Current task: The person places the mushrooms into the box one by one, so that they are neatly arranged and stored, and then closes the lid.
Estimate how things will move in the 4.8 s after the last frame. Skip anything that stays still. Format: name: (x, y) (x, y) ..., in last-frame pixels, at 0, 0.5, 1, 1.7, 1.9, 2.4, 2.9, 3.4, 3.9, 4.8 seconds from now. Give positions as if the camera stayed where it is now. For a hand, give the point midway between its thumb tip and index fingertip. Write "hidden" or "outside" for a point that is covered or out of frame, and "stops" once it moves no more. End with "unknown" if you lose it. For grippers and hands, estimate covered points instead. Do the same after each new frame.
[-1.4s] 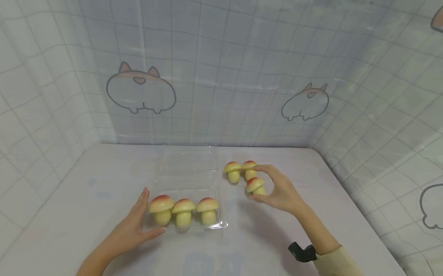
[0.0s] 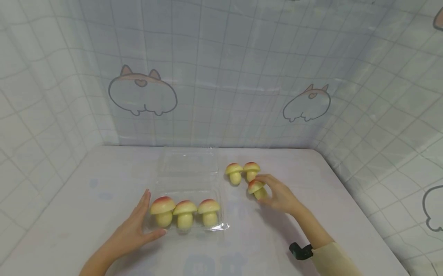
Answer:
yellow toy mushroom with red-tipped cap: (258, 189) (257, 190) (257, 193) (256, 193) (253, 191) (241, 186) (232, 183) (227, 177) (224, 172) (215, 172)
right hand: (253, 192) (254, 192) (253, 196) (252, 195) (248, 193) (236, 189) (227, 185) (223, 180) (220, 175) (209, 174)

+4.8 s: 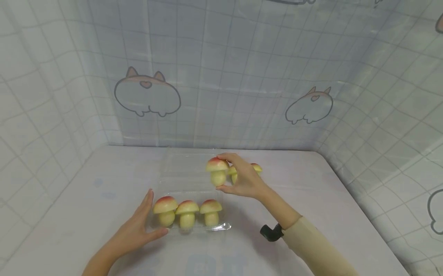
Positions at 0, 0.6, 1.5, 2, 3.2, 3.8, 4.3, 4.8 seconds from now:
yellow toy mushroom with red-tipped cap: (217, 171) (212, 183) (208, 190) (200, 192) (204, 194) (205, 193) stops
right hand: (211, 174) (204, 186) (206, 189) (206, 185) (197, 194) (195, 196) (206, 187) (213, 179)

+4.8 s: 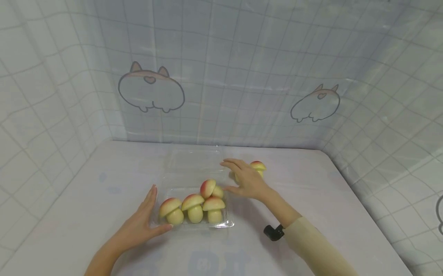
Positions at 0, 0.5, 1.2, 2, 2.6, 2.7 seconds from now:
yellow toy mushroom with red-tipped cap: (258, 168) (258, 171) (257, 174) (257, 171) (251, 166) (247, 165)
right hand: (216, 177) (230, 176) (243, 174) (251, 174) (245, 168) (242, 167)

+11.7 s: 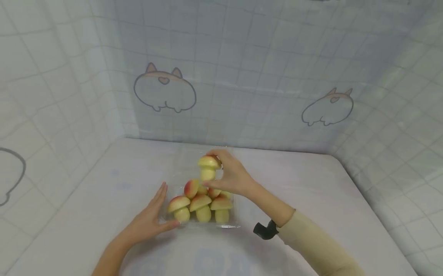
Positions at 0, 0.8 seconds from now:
yellow toy mushroom with red-tipped cap: (209, 168) (176, 179)
right hand: (199, 171) (166, 180)

